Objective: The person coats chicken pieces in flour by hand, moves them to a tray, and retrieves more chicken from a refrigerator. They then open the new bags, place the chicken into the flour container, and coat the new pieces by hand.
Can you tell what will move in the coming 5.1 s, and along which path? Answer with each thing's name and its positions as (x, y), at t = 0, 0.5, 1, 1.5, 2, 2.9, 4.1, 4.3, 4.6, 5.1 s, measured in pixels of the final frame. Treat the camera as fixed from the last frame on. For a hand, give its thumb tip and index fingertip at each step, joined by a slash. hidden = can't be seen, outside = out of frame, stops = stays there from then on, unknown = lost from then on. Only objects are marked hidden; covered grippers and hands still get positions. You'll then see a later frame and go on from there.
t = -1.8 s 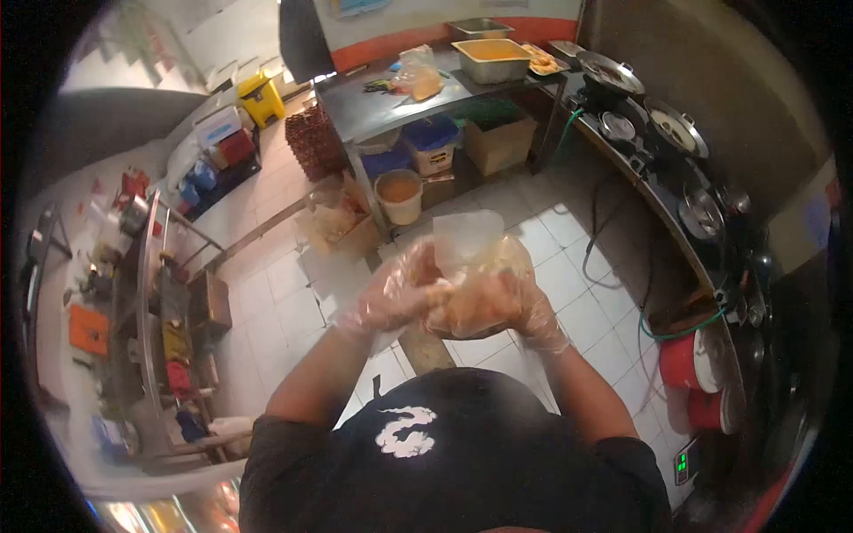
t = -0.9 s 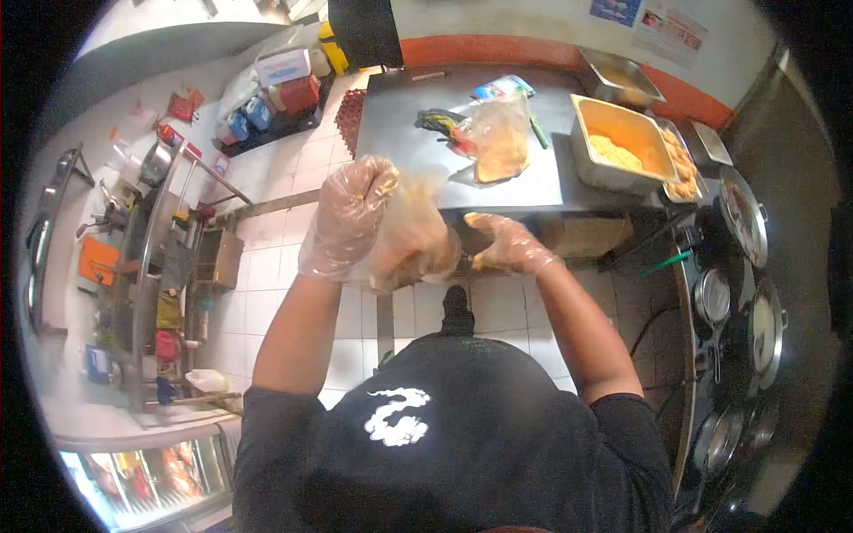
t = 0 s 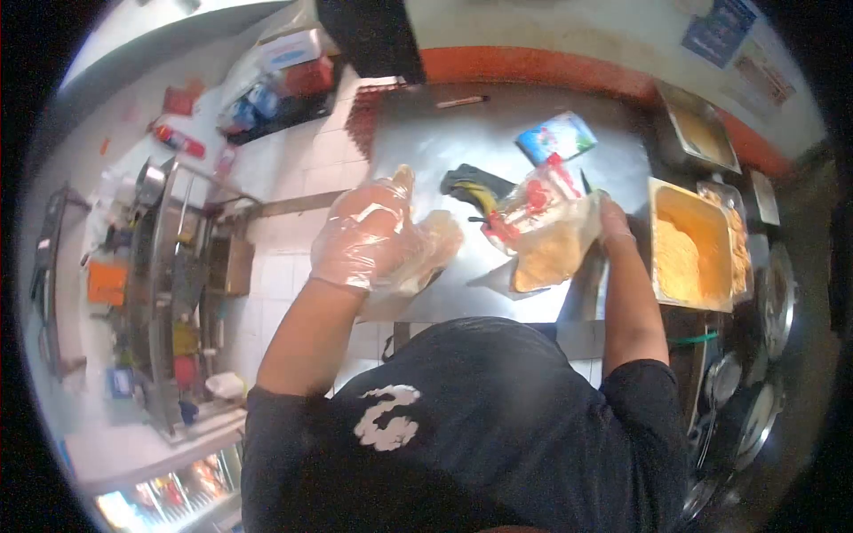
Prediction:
clear plastic bag of raw chicken: (424, 248) (468, 238) (410, 204) (406, 212) (398, 192) (392, 202) (360, 202) (374, 201) (379, 220) (392, 219)
green knife: hidden hidden (411, 226) (412, 217) (426, 204) (450, 183) (503, 172) stops
left hand: (415, 226)/(400, 197) (393, 163)/(390, 149) (377, 217)/(364, 193) (377, 212)/(378, 201) (405, 221)/(379, 198) (384, 220)/(379, 209) (385, 193)/(380, 183) (393, 196)/(387, 186) (428, 243)/(407, 219) (427, 251)/(422, 240)
right hand: (594, 206)/(594, 198) (511, 254)/(505, 235) (437, 249)/(436, 236) (418, 227)/(421, 232) (430, 228)/(430, 220) (474, 192)/(470, 185) (415, 230)/(416, 225) (426, 215)/(430, 215) (427, 217)/(436, 209) (439, 226)/(441, 218)

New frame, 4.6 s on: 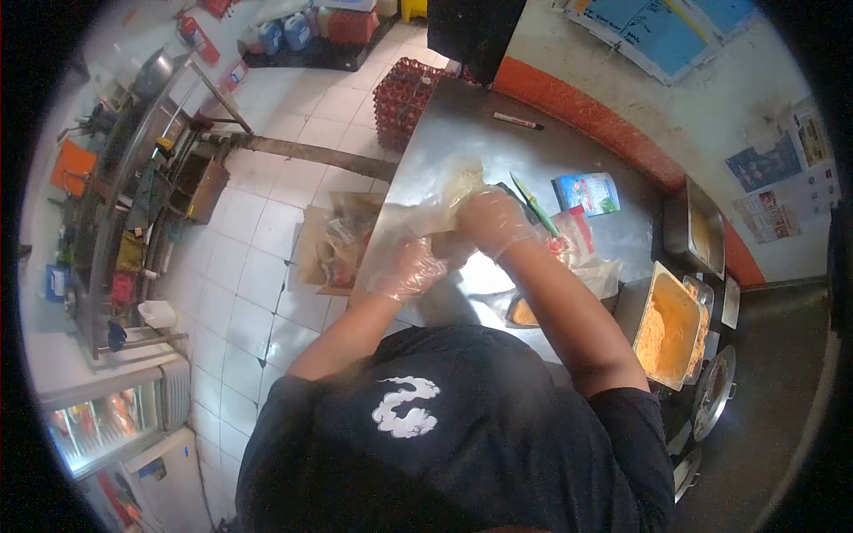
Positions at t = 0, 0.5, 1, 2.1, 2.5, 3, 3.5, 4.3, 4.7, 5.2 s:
clear plastic bag of raw chicken: (440, 220) (448, 222) (482, 222) (708, 312) stops
chicken piece: hidden hidden (579, 224) (666, 306) (662, 299) (652, 326) (652, 330) (639, 308) (643, 334) (636, 343)
left hand: (460, 254)/(446, 221) (448, 258)/(444, 245) (458, 258)/(440, 224) (647, 338)/(644, 309) (652, 316)/(643, 288) (638, 363)/(625, 338) (659, 347)/(653, 316) (633, 324)/(638, 297) (647, 356)/(645, 324) (635, 345)/(627, 333)
right hand: (468, 228)/(477, 222) (475, 240)/(477, 232) (603, 249)/(605, 229) (640, 340)/(643, 324) (658, 319)/(660, 306) (650, 367)/(646, 361) (659, 347)/(659, 328) (657, 324)/(659, 310) (653, 341)/(650, 328) (653, 341)/(648, 339)

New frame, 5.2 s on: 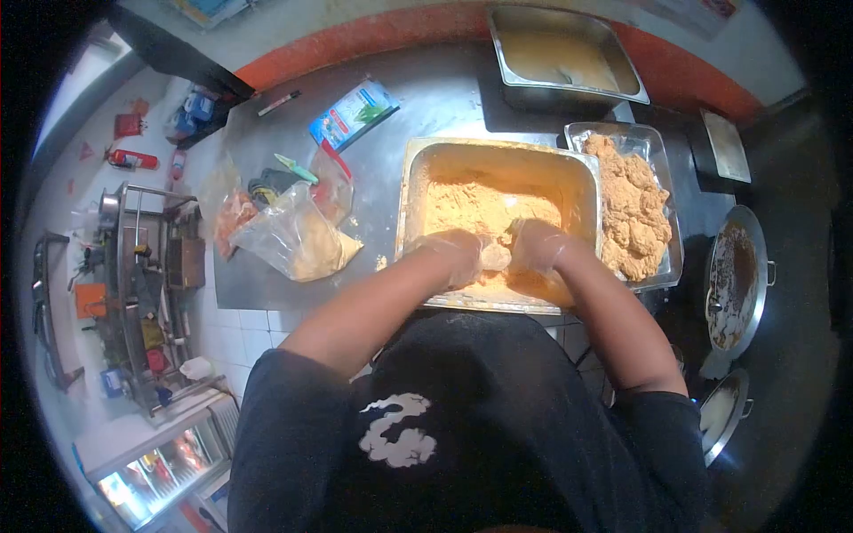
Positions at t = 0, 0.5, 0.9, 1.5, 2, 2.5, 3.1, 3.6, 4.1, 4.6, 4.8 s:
chicken piece: (494, 255) (482, 243) (497, 221) (494, 228) (491, 233) (495, 242) hidden hidden (488, 242) (484, 237) (471, 229)
left hand: (471, 260)/(466, 246) (459, 264)/(463, 246) (477, 247)/(473, 220) (476, 230)/(460, 219) (469, 281)/(452, 265) (490, 269)/(473, 224) (468, 233)/(466, 218) (470, 261)/(463, 227) (463, 277)/(465, 222) (461, 249)/(456, 237) (456, 235)/(455, 234)
right hand: (517, 243)/(518, 241) (498, 250)/(494, 240) (513, 225)/(515, 218) (553, 212)/(549, 186) (521, 278)/(529, 277) (502, 262)/(507, 239) (516, 248)/(515, 242) (525, 265)/(525, 255) (522, 270)/(525, 251) (489, 251)/(495, 231) (483, 234)/(482, 226)

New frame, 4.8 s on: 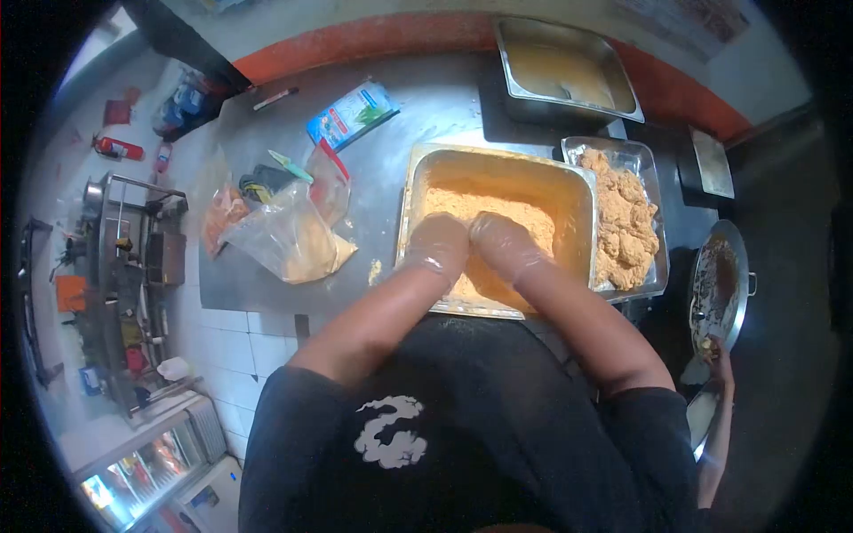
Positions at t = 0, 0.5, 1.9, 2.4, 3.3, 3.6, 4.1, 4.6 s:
chicken piece: (471, 236) hidden hidden hidden (476, 251) (471, 248) (481, 248) (498, 226)
left hand: (455, 241)/(453, 240) (454, 267)/(446, 265) (457, 272)/(449, 265) (461, 252)/(475, 229) (462, 259)/(454, 260) (463, 246)/(452, 252) (452, 256)/(450, 256) (475, 244)/(466, 237)
right hand: (481, 241)/(481, 233) (445, 247)/(447, 245) (449, 243)/(445, 239) (526, 251)/(525, 233) (488, 267)/(489, 262) (469, 267)/(473, 260) (517, 237)/(521, 237) (509, 248)/(506, 228)

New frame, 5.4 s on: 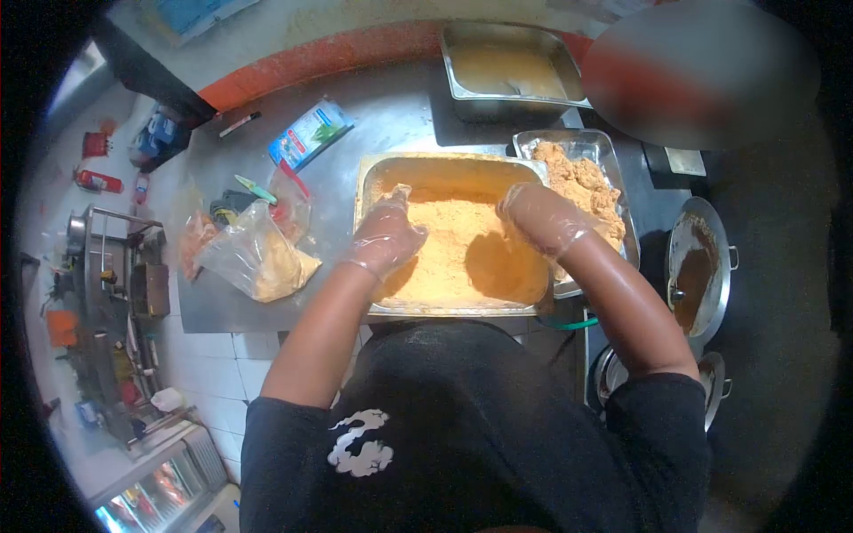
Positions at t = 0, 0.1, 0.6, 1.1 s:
chicken piece: (508, 213) (505, 220) (486, 61) (495, 58)
left hand: (423, 228)/(400, 189) (424, 230)/(400, 191) (428, 261)/(403, 216) (414, 266)/(395, 222)
right hand: (519, 217)/(517, 216) (520, 221)/(518, 219) (499, 59)/(495, 54) (495, 62)/(492, 57)

